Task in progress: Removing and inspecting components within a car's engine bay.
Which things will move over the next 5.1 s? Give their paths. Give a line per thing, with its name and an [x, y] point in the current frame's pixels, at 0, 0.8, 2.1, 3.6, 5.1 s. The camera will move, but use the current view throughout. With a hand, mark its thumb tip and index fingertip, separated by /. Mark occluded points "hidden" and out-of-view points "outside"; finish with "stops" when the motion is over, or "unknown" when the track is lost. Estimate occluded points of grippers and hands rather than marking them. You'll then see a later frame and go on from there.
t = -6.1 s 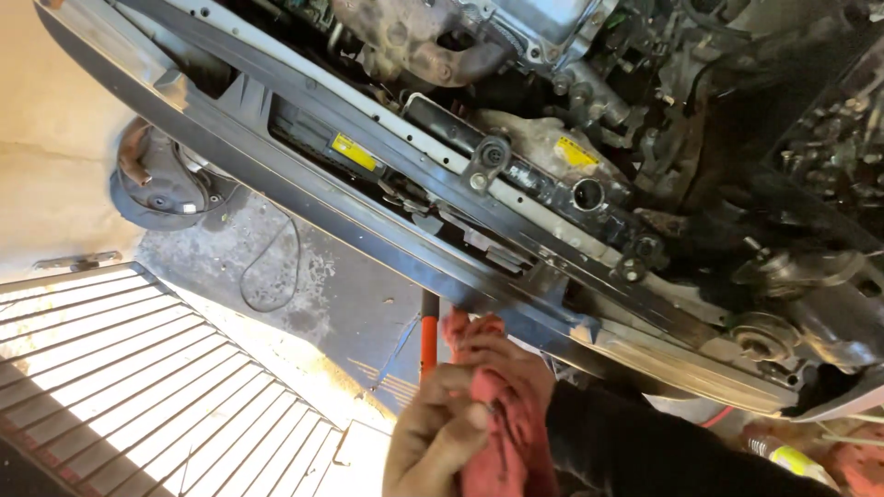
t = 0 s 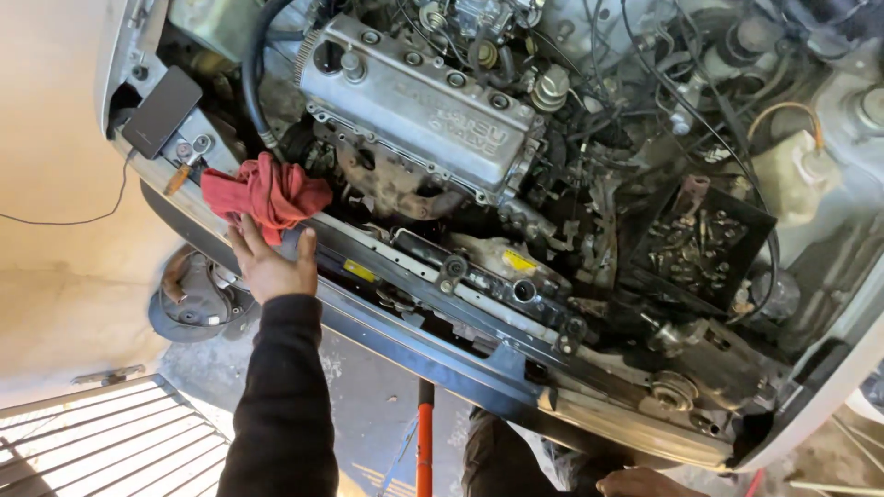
short metal bolt: hidden hidden hidden [764, 252] [773, 346]
left hand: [313, 232]/[240, 214] [503, 428]/[477, 397] [576, 455]/[567, 442] [760, 254]/[755, 250] [782, 345]/[788, 316]

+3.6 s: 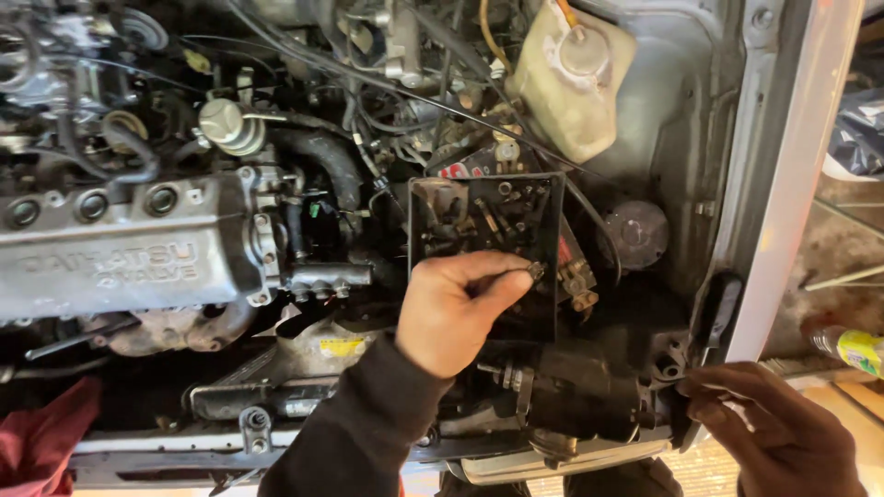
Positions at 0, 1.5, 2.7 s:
short metal bolt: [533, 271] outside [359, 293]
left hand: [525, 282]/[525, 269] outside [282, 411]/[279, 387]
right hand: [711, 406]/[699, 377] outside [368, 287]/[367, 286]

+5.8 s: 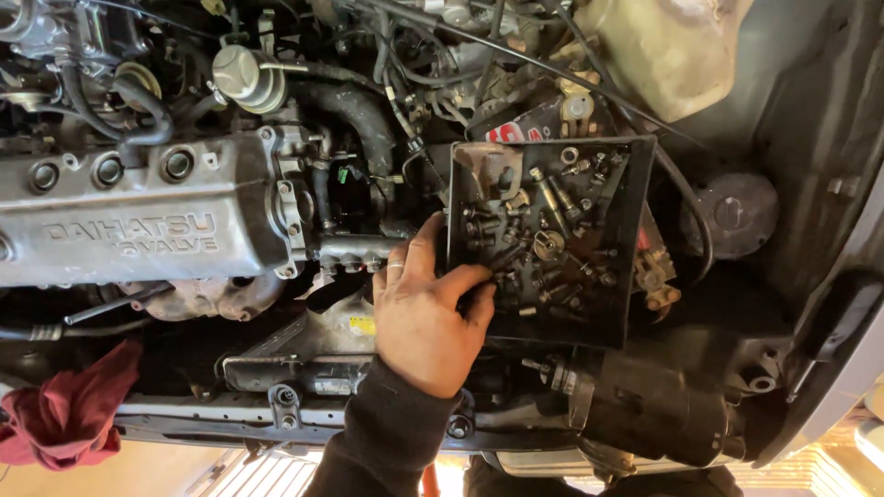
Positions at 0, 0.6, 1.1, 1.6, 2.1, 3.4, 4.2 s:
short metal bolt: hidden hidden hidden hidden hidden [596, 368] [633, 330]
left hand: [486, 294]/[483, 277] [492, 291]/[487, 277] [505, 410]/[500, 391] unknown

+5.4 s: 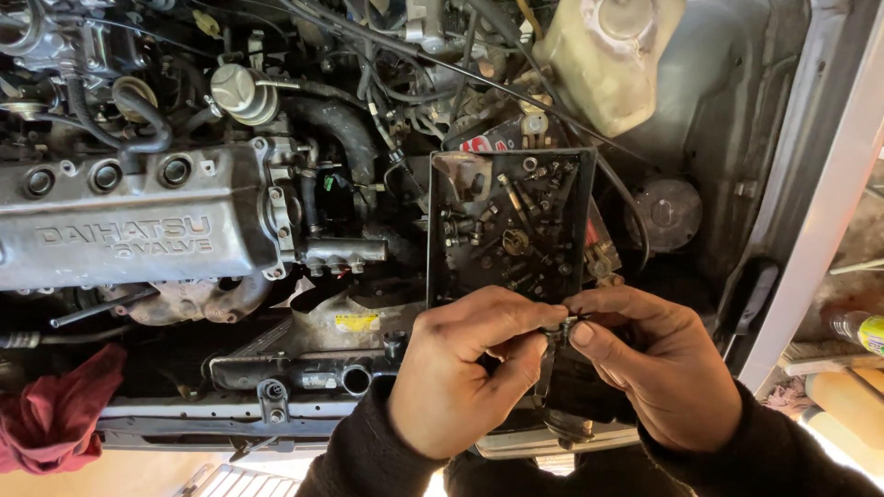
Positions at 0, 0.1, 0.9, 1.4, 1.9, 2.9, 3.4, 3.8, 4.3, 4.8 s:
short metal bolt: [572, 324] [572, 325] [566, 333] [563, 331] [563, 332] [562, 337] [583, 386] [615, 455] hidden hidden
left hand: [544, 345]/[560, 316] [546, 347]/[561, 315] [539, 340]/[555, 316] [536, 338]/[552, 313] [536, 338]/[553, 313] [537, 342]/[554, 320] [540, 392]/[552, 365] [523, 455]/[527, 425] [491, 417]/[488, 395] [458, 275]/[450, 255]
right hand: [586, 330]/[573, 310] [586, 330]/[573, 310] [584, 338]/[568, 323] [580, 334]/[563, 321] [581, 335]/[563, 322] [580, 344]/[567, 335] [602, 395]/[596, 379] [633, 454]/[621, 439] [641, 447]/[623, 427] [621, 389]/[611, 374]

